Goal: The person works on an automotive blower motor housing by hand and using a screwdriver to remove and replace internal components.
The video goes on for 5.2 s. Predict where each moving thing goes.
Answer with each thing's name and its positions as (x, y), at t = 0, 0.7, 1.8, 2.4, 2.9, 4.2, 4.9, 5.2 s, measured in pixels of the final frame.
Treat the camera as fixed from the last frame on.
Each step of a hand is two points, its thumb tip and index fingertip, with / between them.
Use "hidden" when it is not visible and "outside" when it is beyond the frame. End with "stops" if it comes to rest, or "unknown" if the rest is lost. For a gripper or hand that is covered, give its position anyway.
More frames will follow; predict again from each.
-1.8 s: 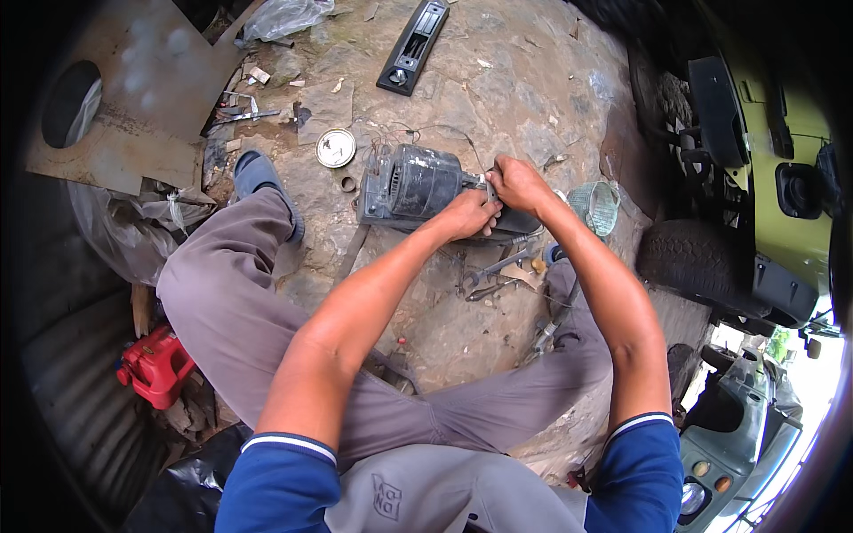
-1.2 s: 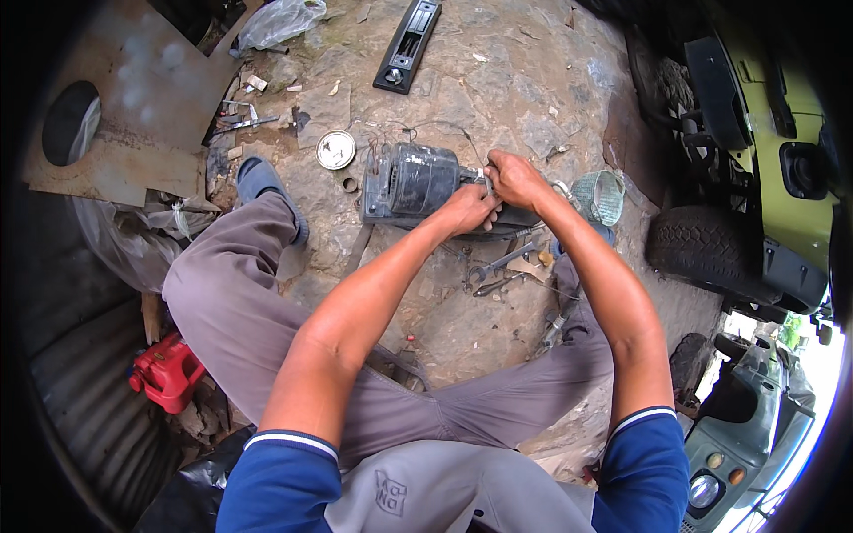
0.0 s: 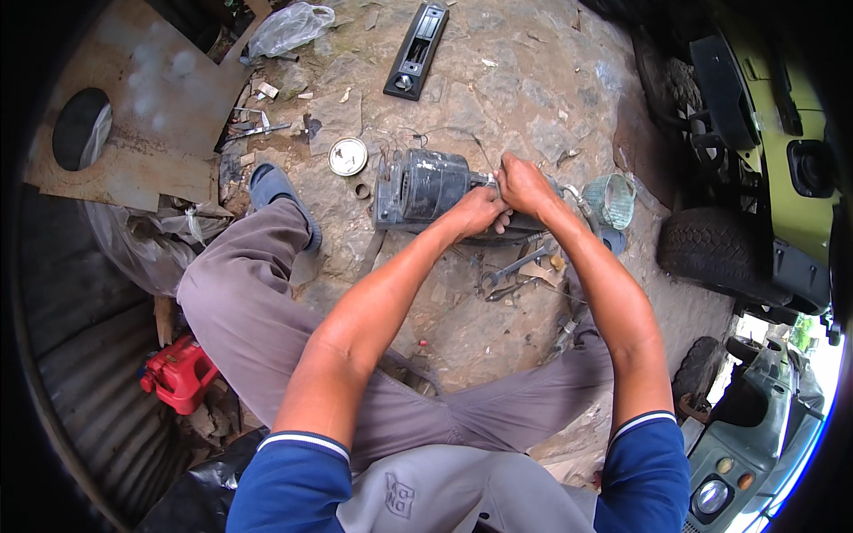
black blower motor housing: (456, 195) (456, 193) (464, 207) stops
small flat metal bracket: (498, 192) hidden (511, 212) (514, 220) (514, 217) (512, 217) (512, 217) (504, 215)
left hand: (513, 201)/(508, 217) (513, 205)/(508, 221) (520, 227)/(512, 243) stops
right hand: (497, 172)/(509, 171) (498, 173)/(512, 179) (508, 206)/(521, 215) (510, 201)/(516, 216) (515, 210)/(526, 210) (507, 204)/(513, 218) (505, 201)/(509, 215) (504, 212)/(518, 212)

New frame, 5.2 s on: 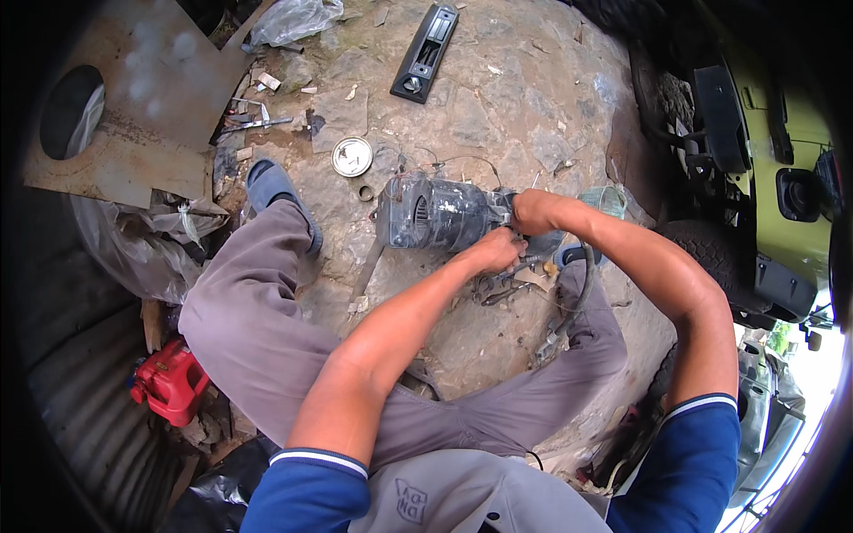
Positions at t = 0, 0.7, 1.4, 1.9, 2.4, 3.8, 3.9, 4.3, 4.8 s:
black blower motor housing: (475, 219) (496, 216) (503, 220) (497, 221) (510, 223) (489, 216) stops
small silver wrench: hidden hidden hidden hidden (461, 270) (497, 234) stops
small flat metal bracket: (512, 225) (496, 220) (490, 225) (478, 222) (496, 230) hidden hidden hidden hidden
left hand: (527, 241)/(518, 256) (490, 225)/(471, 227) (495, 211)/(501, 206) (485, 208)/(485, 197) (498, 221)/(498, 205) (486, 228)/(498, 203) stops
right hand: (512, 221)/(525, 222) (496, 232)/(490, 235) (486, 231)/(475, 237) (454, 266)/(445, 267) (453, 269)/(450, 276) (500, 234)/(490, 236) (496, 231)/(487, 233) (490, 229)/(482, 232) (496, 232)/(491, 234)

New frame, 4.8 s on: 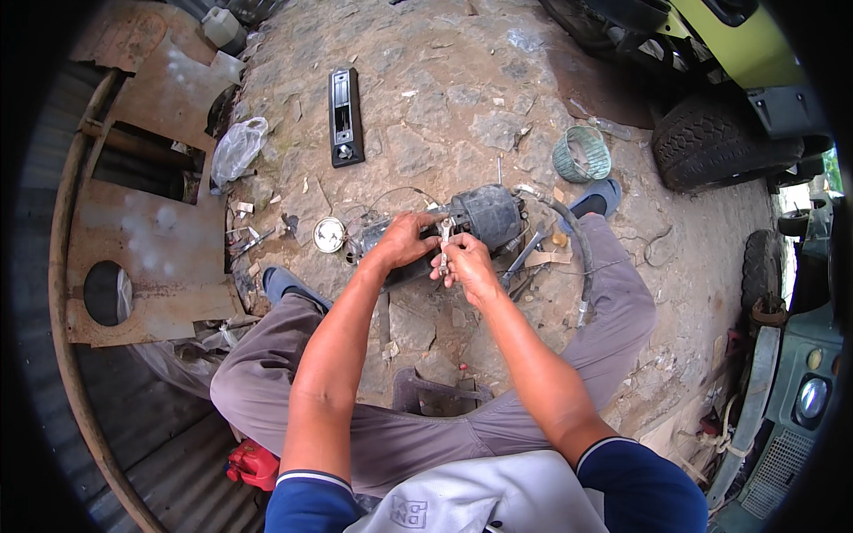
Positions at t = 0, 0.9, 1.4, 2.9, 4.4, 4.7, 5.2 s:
small silver wrench: (444, 245) (448, 200) (439, 209) (445, 198) (464, 231) (474, 204) (465, 200)
left hand: (439, 243)/(444, 218) (462, 244)/(444, 224) (472, 243)/(454, 253) (464, 235)/(472, 244) (465, 234)/(471, 240) (463, 235)/(471, 243) (460, 240)/(460, 237)
right hand: (445, 244)/(444, 247) (443, 179)/(449, 184) (422, 189)/(424, 186) (428, 179)/(438, 182) (482, 250)/(477, 240) (484, 187)/(483, 189) (446, 265)/(441, 259)

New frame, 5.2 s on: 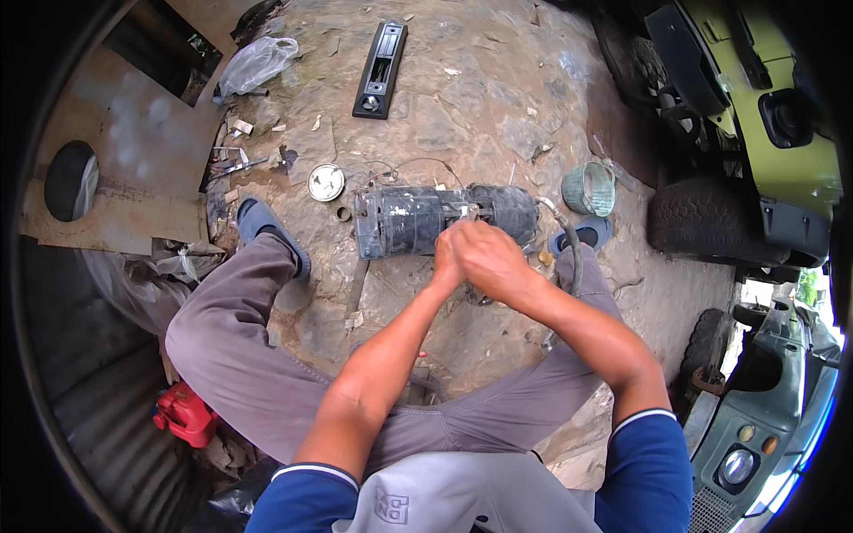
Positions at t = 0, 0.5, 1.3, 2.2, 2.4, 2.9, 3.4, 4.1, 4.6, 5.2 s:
small silver wrench: (491, 194) (483, 187) (500, 219) (495, 224) (491, 197) (460, 214) (486, 191) (509, 220) hidden hidden
right hand: (464, 252)/(462, 244) (492, 166)/(491, 170) (518, 228)/(515, 218) (511, 232)/(511, 228) (510, 176)/(508, 182) (445, 252)/(440, 239) (500, 168)/(496, 167) (534, 226)/(530, 216) (484, 199)/(491, 211) (469, 206)/(480, 209)

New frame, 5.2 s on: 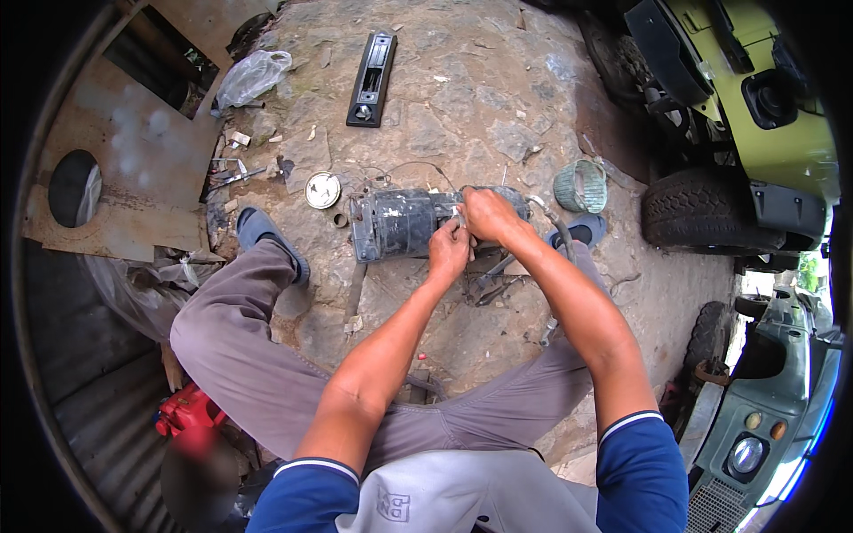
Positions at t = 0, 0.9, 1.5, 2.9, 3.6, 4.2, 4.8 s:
small silver wrench: hidden hidden hidden hidden (460, 258) (399, 285) (426, 333)
small flat metal bracket: (462, 220) (464, 218) hidden (461, 209) (425, 214) (355, 201) (319, 195)
left hand: (468, 223)/(472, 233) (470, 224)/(475, 234) (468, 224)/(474, 233) (464, 215)/(468, 220) (424, 194)/(431, 195) (313, 203)/(316, 210) (325, 190)/(323, 195)
right hand: (459, 206)/(470, 209) (459, 206)/(477, 211) (458, 212)/(471, 206) (489, 196)/(491, 204) (434, 189)/(435, 189) (348, 232)/(346, 237) (412, 335)/(413, 339)

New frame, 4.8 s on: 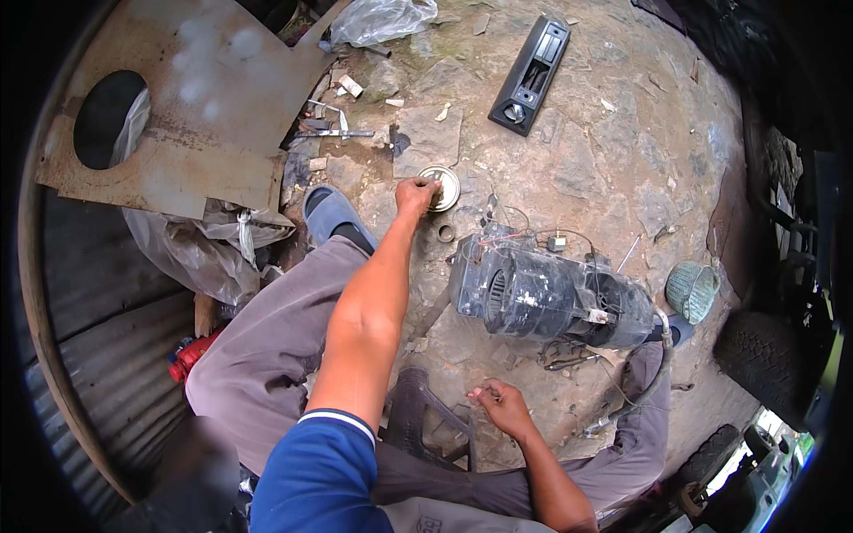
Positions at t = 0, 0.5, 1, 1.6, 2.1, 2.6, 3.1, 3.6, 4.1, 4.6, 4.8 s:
black blower motor housing: (553, 296) (553, 296) (553, 296) (553, 296) (553, 296) (563, 313) (569, 300) (571, 317) (568, 314) (562, 306) (559, 298)
left hand: (442, 181)/(438, 184) (427, 183)/(424, 183) (444, 192)/(441, 193) (431, 174)/(429, 182) (524, 243)/(513, 217) (481, 348)/(486, 305) (493, 339)/(496, 303) (474, 350)/(477, 313) (468, 337)/(469, 301) (505, 320)/(511, 279) (517, 330)/(544, 269)
right hand: (477, 391)/(476, 391) (482, 388)/(482, 387) (485, 387)/(485, 386) (487, 380)/(492, 377) (539, 339)/(541, 345) (603, 310)/(617, 291) (616, 274)/(621, 268) (589, 248)/(596, 247) (603, 236)/(608, 238) (609, 314)/(623, 294) (606, 296)/(621, 287)

